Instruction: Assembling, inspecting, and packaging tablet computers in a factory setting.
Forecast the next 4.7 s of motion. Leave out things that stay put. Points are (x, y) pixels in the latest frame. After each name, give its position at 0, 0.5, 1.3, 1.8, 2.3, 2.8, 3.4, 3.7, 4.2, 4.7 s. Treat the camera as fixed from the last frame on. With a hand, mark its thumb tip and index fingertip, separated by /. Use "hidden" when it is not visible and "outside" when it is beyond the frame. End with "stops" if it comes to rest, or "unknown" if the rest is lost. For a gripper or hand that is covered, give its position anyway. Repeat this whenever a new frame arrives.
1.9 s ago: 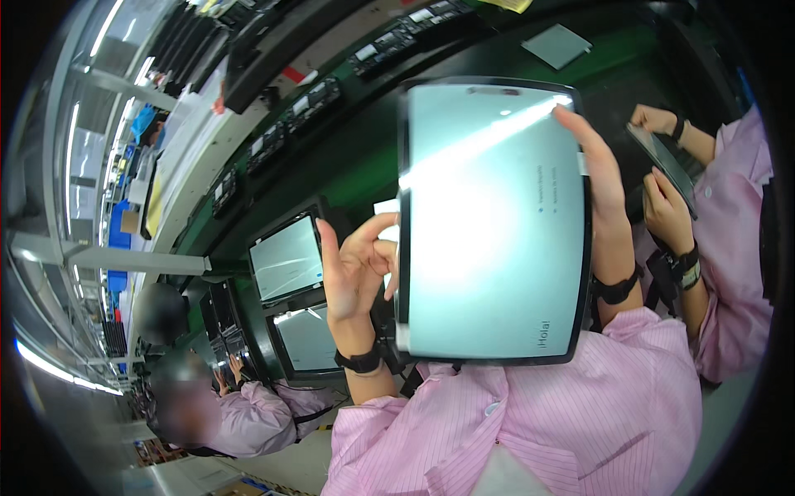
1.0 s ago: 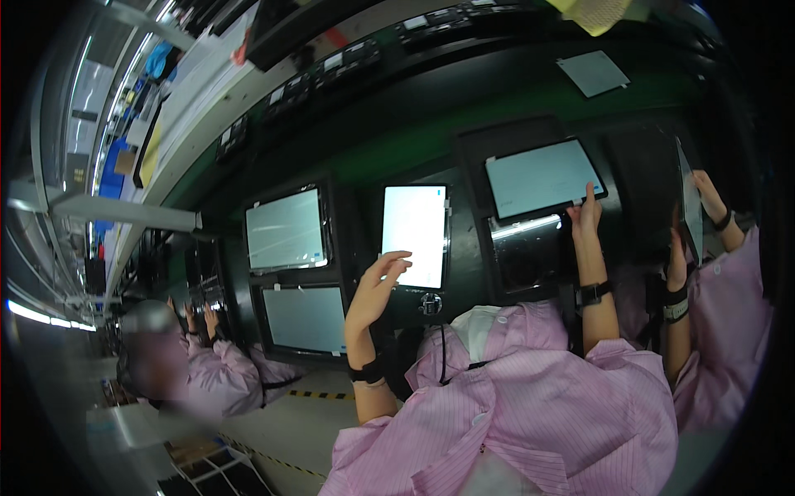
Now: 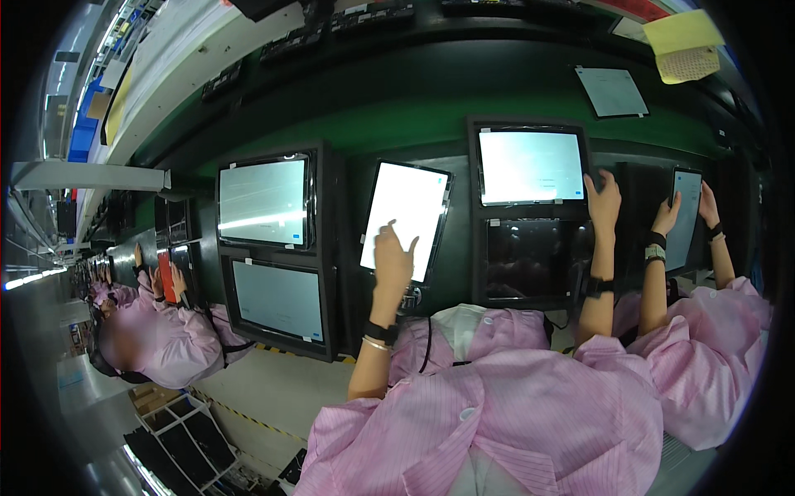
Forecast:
tablet with lit screen: (530, 166) (527, 164) (499, 133) (473, 80) (474, 80) (505, 77) stops
tablet with dark screen: (534, 258) (528, 262) (490, 240) (414, 124) (408, 111) (429, 81) stops
black foam tray: (532, 212) (529, 214) (488, 193) (417, 110) (392, 118) (448, 87) (375, 91) stops
black foam tray: hidden hidden hidden hidden (351, 351) (351, 351) (351, 351) (351, 351) (351, 351) (367, 335)
left hand: (418, 239)/(395, 223) (485, 258)/(465, 242) (431, 230)/(417, 214) (378, 290)/(374, 275) (426, 315)/(409, 295) (422, 304)/(420, 288) (421, 298)/(426, 288) (426, 302)/(413, 283) (414, 383)/(412, 379) (443, 376)/(444, 372)
right hand: (588, 178)/(602, 172) (592, 244)/(575, 250) (572, 229)/(563, 226) (465, 141)/(466, 141) (469, 127)/(455, 127) (454, 102)/(454, 108) (495, 171)/(493, 189) (490, 214)/(489, 234) (427, 353)/(426, 350) (412, 328)/(407, 328)

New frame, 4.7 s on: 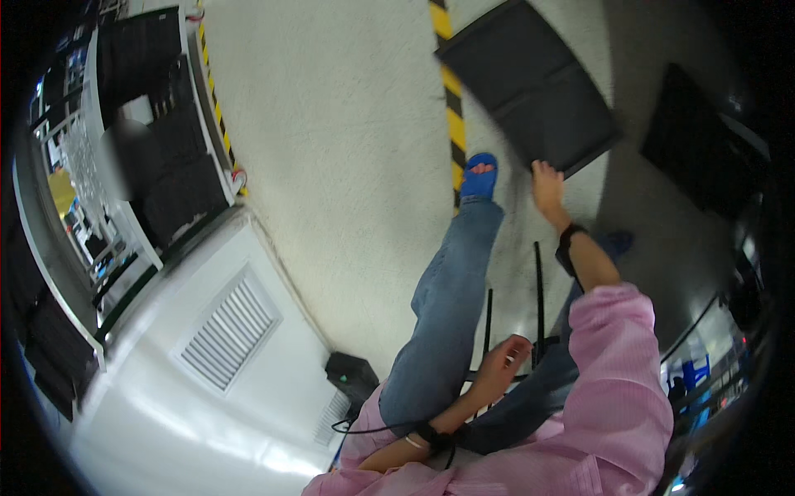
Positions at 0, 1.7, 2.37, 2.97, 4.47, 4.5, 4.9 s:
black foam tray: (530, 89) (627, 410) stops
right hand: (534, 179)/(536, 168) (690, 443)/(697, 441) unknown

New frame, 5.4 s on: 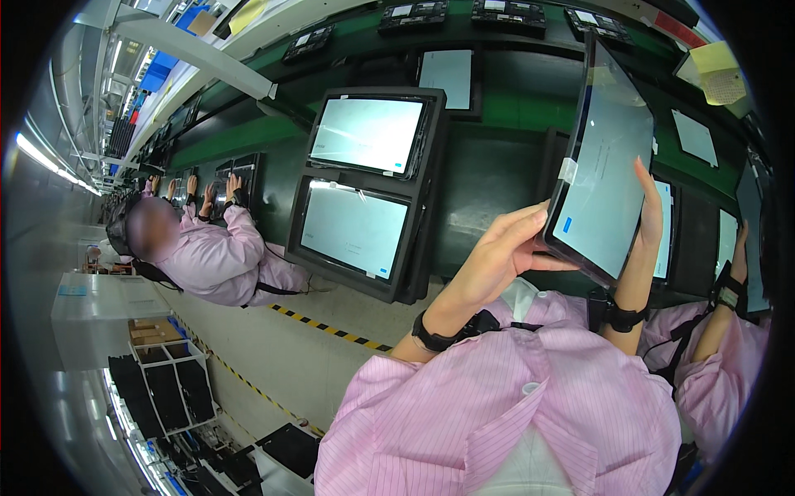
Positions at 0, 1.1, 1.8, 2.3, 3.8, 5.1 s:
gray tablet with protective film: (602, 161) (598, 187) (585, 203) (618, 248) (631, 190) (600, 206)
left hand: (540, 211)/(573, 202) (540, 297)/(522, 196) (488, 84)/(501, 114) (661, 192)/(634, 214) (646, 209)/(620, 161) (490, 12)/(540, 78)
right hand: (634, 160)/(616, 152) (639, 175)/(631, 164) (636, 216)/(639, 187) (636, 149)/(626, 191) (661, 130)/(641, 156) (634, 139)/(618, 139)

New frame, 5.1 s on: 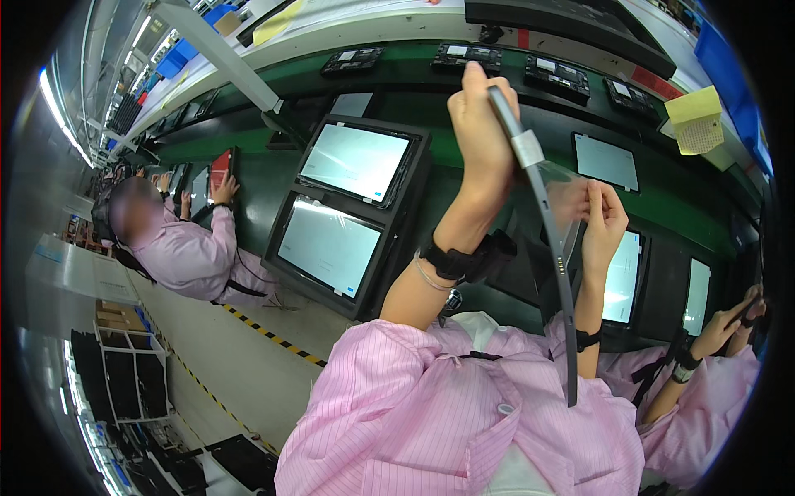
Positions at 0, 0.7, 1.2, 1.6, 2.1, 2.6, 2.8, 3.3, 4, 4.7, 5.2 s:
gray tablet with protective film: (620, 277) (620, 277) (620, 277) (620, 277) (620, 277) (620, 277) (620, 277) (620, 277) (620, 277) (615, 256) (632, 243)
gray tablet with protective film: (549, 236) (493, 231) (460, 220) (480, 210) (491, 212) (555, 226) (538, 240) (542, 250) (534, 241) stops
tablet with lit screen: (605, 161) (605, 161) (605, 161) (605, 161) (605, 161) (605, 161) (605, 161) (605, 161) (563, 131) (493, 165) (465, 193)
left hand: (471, 65)/(504, 123) (436, 109)/(448, 105) (378, 81)/(398, 107) (396, 135)/(401, 138) (416, 150)/(423, 153) (452, 185)/(485, 201) (475, 232)/(490, 231) (493, 174)/(489, 180) (496, 146)/(478, 151) (463, 206)/(447, 190) (454, 238)/(450, 243)
right hand: (595, 183)/(581, 184) (623, 125)/(621, 139) (560, 288)/(566, 257) (603, 257)/(595, 240) (602, 247)/(591, 234) (644, 190)/(631, 184) (626, 186)/(612, 187) (576, 213)/(570, 227) (624, 308)/(633, 309) (621, 271)/(639, 274) (646, 258)/(652, 259)

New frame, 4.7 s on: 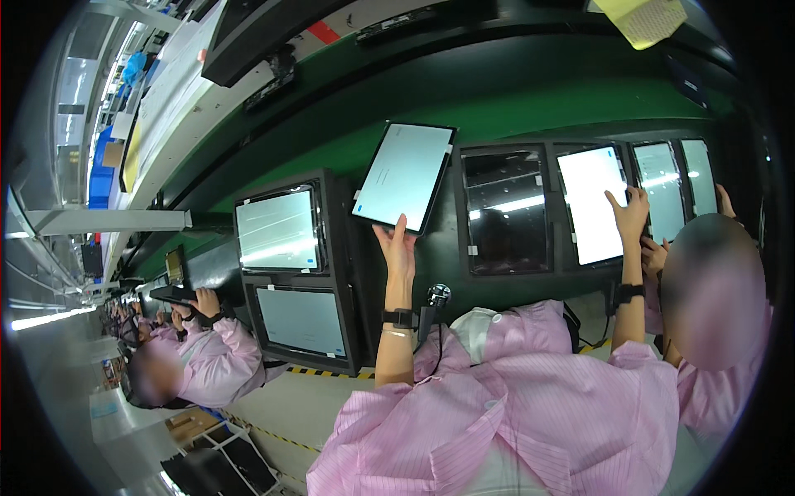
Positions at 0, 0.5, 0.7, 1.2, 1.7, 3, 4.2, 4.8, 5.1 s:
gray tablet with protective film: (595, 205) (607, 228) (609, 276) (532, 410) (509, 410) (518, 389) (522, 372) (529, 350) (532, 345)
tablet with lit screen: (404, 176) (401, 203) (398, 235) stops
left hand: (403, 218)/(381, 206) (414, 244)/(416, 247) (426, 254)/(421, 248) (512, 381)/(537, 325) (499, 393)/(491, 366) (478, 369)/(480, 346) (478, 365)/(508, 332) (491, 370)/(497, 336) (495, 368)/(494, 337)
right hand: (610, 195)/(632, 189) (633, 186)/(641, 179) (637, 194)/(620, 183) (612, 216)/(593, 198) (605, 213)/(591, 201) (606, 221)/(595, 198) (593, 224)/(576, 202) (592, 220)/(571, 206) (589, 219)/(569, 207)

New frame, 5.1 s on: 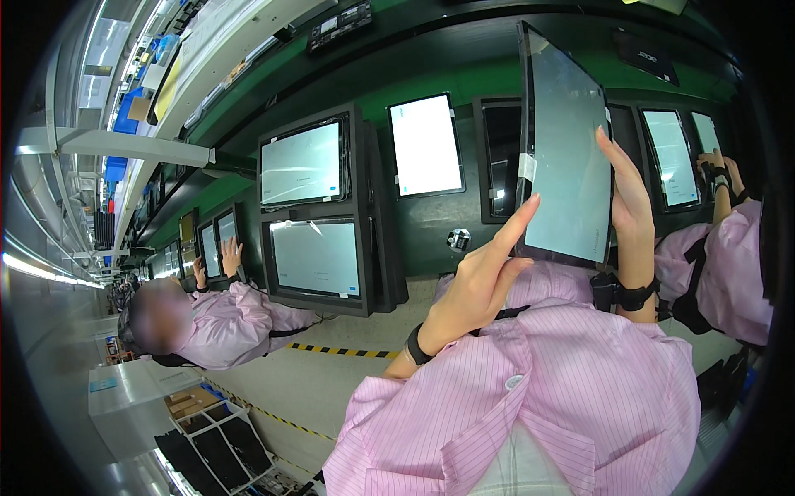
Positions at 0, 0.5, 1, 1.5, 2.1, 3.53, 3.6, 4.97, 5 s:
gray tablet with protective film: (566, 151) (576, 155) (578, 157) (565, 177) (613, 204) (588, 198) (588, 198) (472, 121) (473, 117)
left hand: (527, 265)/(526, 207) (524, 297)/(496, 230) (477, 242)/(483, 194) (434, 118)/(447, 161) (475, 180)/(491, 218) (627, 81)/(615, 122) (631, 79)/(618, 121) (295, 69)/(347, 90) (292, 67)/(344, 87)
right hand: (601, 132)/(581, 128) (625, 140)/(610, 127) (631, 152)/(632, 122) (610, 177)/(625, 135) (572, 76)/(592, 153) (584, 83)/(564, 119) (582, 81)/(563, 117) (621, 214)/(630, 192) (621, 219)/(630, 199)

